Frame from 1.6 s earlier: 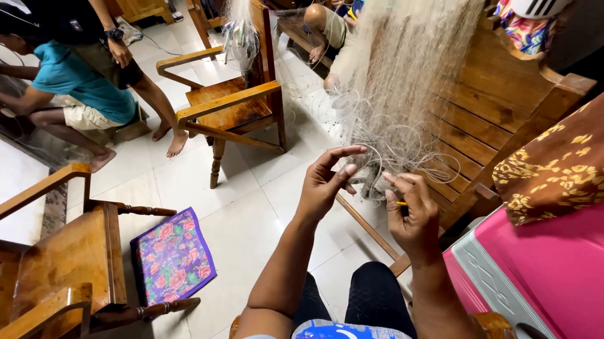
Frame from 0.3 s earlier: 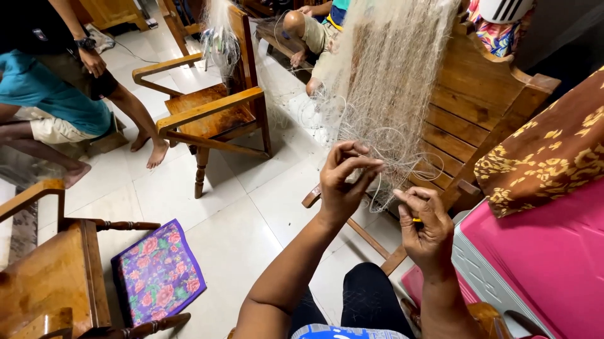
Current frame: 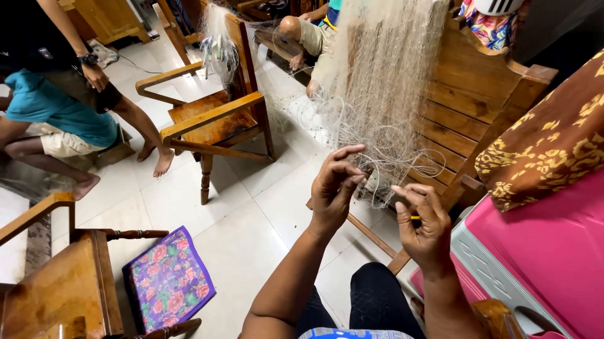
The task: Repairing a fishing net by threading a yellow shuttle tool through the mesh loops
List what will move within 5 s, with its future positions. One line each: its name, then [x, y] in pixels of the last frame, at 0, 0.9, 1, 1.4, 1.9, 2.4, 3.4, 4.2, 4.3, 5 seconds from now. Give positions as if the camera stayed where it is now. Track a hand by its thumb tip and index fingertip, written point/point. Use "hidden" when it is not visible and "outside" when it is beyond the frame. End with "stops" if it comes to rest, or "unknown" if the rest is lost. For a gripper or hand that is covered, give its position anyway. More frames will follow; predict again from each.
yellow netting shuttle: [415, 218] [423, 227] [425, 227] [430, 222] [435, 218] [430, 219] [432, 217] [425, 223] [419, 224] [376, 226]
left hand: [360, 175]/[360, 174] [366, 176]/[366, 153] [366, 181]/[369, 163] [345, 180]/[347, 181] [341, 192]/[343, 183] [340, 179]/[338, 181] [340, 158]/[343, 156] [349, 164]/[348, 163] [348, 159]/[354, 168] [324, 161]/[310, 151]
right hand: [399, 203]/[394, 188] [408, 209]/[404, 196] [410, 209]/[406, 195] [415, 204]/[410, 193] [421, 201]/[416, 189] [416, 202]/[412, 190] [417, 200]/[411, 189] [411, 206]/[406, 194] [403, 207]/[397, 197] [362, 211]/[355, 197]

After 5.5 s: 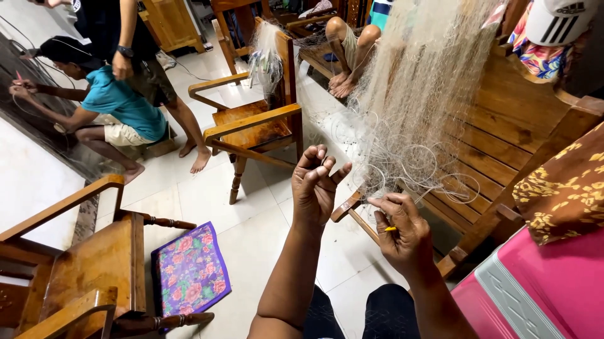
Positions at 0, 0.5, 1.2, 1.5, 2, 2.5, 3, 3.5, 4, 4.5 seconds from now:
yellow netting shuttle: [391, 229] [386, 223] [383, 221] [382, 220] [381, 219] [368, 214] [363, 218] [361, 214] [368, 223] [372, 225]
translucent fishing net: [423, 99] [419, 102] [417, 105] [419, 104] [418, 106] [423, 105] [419, 107] [419, 108] [409, 107] [410, 109]
left hand: [322, 168]/[319, 152] [313, 175]/[303, 159] [304, 176]/[293, 162] [303, 174]/[290, 162] [309, 179]/[295, 168] [325, 188]/[311, 180] [317, 185]/[301, 179] [306, 183]/[293, 188] [342, 190]/[356, 179] [334, 188]/[338, 189]
right hand: [378, 213]/[371, 200] [375, 209]/[368, 198] [372, 207]/[365, 196] [371, 206]/[364, 193] [371, 205]/[373, 190] [351, 190]/[352, 184] [347, 200]/[349, 193] [350, 197]/[350, 192] [355, 199]/[351, 196] [360, 201]/[356, 198]

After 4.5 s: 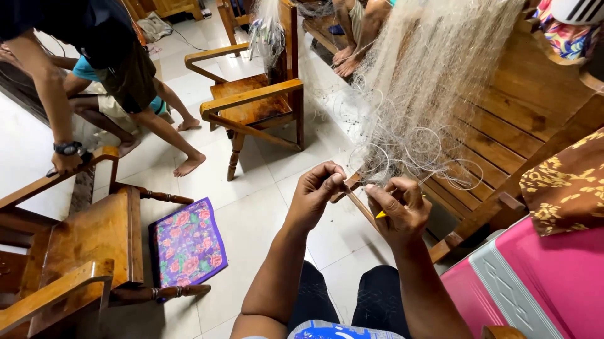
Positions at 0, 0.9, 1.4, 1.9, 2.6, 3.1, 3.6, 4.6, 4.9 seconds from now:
yellow netting shuttle: [381, 215] [389, 214] [382, 211] [371, 212] [395, 148] [325, 106] [316, 129] [207, 132] [240, 122]
translucent fishing net: [432, 89] [437, 87] [443, 89] [441, 89] [414, 76] [423, 73] [424, 78] [438, 73] [446, 74]
left hand: [341, 173]/[345, 175] [359, 184]/[360, 181] [337, 182]/[342, 189] [314, 192]/[320, 200] [300, 171]/[304, 171] [296, 169]/[298, 167] [302, 171]/[304, 169] [266, 163]/[274, 163] [261, 169]/[270, 170]
right hand: [370, 189]/[366, 186] [375, 189]/[373, 185] [371, 189]/[370, 184] [359, 189]/[356, 186] [408, 142]/[377, 120] [314, 124]/[308, 141] [316, 151]/[304, 166] [208, 144]/[216, 132] [227, 112]/[236, 103]

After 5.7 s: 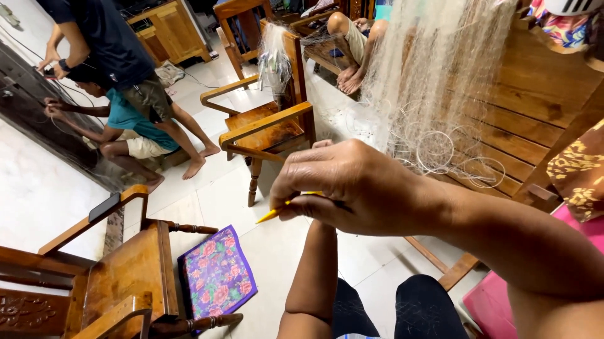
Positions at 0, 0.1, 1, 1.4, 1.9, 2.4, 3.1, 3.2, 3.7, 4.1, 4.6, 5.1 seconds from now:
yellow netting shuttle: [281, 209] [282, 195] [410, 154] [418, 161] [430, 164] [422, 165] [419, 172] [415, 183] [334, 232] [331, 211] [333, 199] [344, 193]
translucent fishing net: [432, 92] [433, 91] [433, 92] [437, 93] [444, 86] [438, 86] [435, 90] [434, 88] [449, 88] [451, 91] stops
left hand: [335, 167]/[343, 163] [337, 167]/[344, 161] [348, 172]/[352, 173] [369, 171]/[371, 172] [371, 166]/[375, 167] [360, 166]/[365, 168] [354, 171]/[358, 173] [351, 170]/[353, 171] [353, 164]/[356, 163] [344, 165]/[344, 157] [352, 162]/[351, 158] [353, 159]/[354, 163]
right hand: [279, 210]/[279, 206] [288, 195]/[283, 188] [393, 156]/[388, 154] [387, 160]/[388, 165] [404, 160]/[404, 167] [395, 161]/[395, 169] [392, 169]/[394, 168] [394, 182]/[400, 169] [336, 232]/[323, 206] [328, 215]/[326, 182] [329, 203]/[328, 174] [331, 215]/[333, 169]

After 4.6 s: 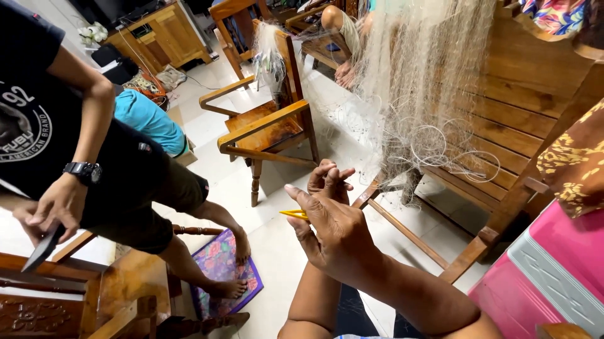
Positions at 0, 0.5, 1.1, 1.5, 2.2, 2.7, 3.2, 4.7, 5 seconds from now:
yellow netting shuttle: [296, 214] [305, 208] [377, 161] [371, 161] [342, 248] [377, 198] [384, 213] [391, 163] [381, 159]
left hand: [333, 166]/[333, 162] [335, 162]/[335, 167] [337, 159]/[340, 161] [347, 160]/[352, 162] [348, 155]/[351, 155] [348, 155]/[352, 162] [340, 171]/[349, 165] [337, 175]/[341, 175] [338, 177]/[341, 177]
right hand: [293, 217]/[290, 187] [290, 233]/[294, 182] [364, 158]/[369, 157] [364, 160]/[371, 158] [343, 292]/[329, 286] [360, 193]/[351, 188] [363, 198]/[353, 193] [374, 166]/[366, 166] [365, 166]/[364, 167]

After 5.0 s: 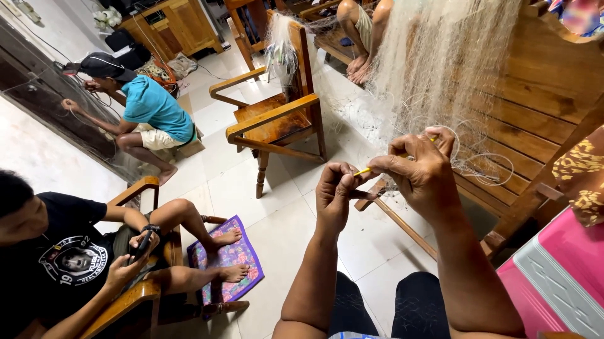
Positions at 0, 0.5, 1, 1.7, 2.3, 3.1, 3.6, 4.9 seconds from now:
yellow netting shuttle: [392, 158] [359, 184] [362, 196] [425, 195] [410, 167] [394, 170] [389, 195] [416, 202]
left hand: [346, 174]/[349, 174] [354, 180]/[357, 178] [360, 174]/[361, 176] [344, 169]/[347, 171] [343, 171]/[347, 172] [337, 168]/[340, 171] [335, 169]/[339, 173] [320, 171]/[334, 160]
right hand: [375, 164]/[373, 165] [370, 176]/[369, 173] [354, 214]/[355, 216] [420, 196]/[429, 200] [396, 174]/[392, 170] [357, 168]/[361, 167] [372, 195]/[362, 189] [388, 191]/[379, 188]

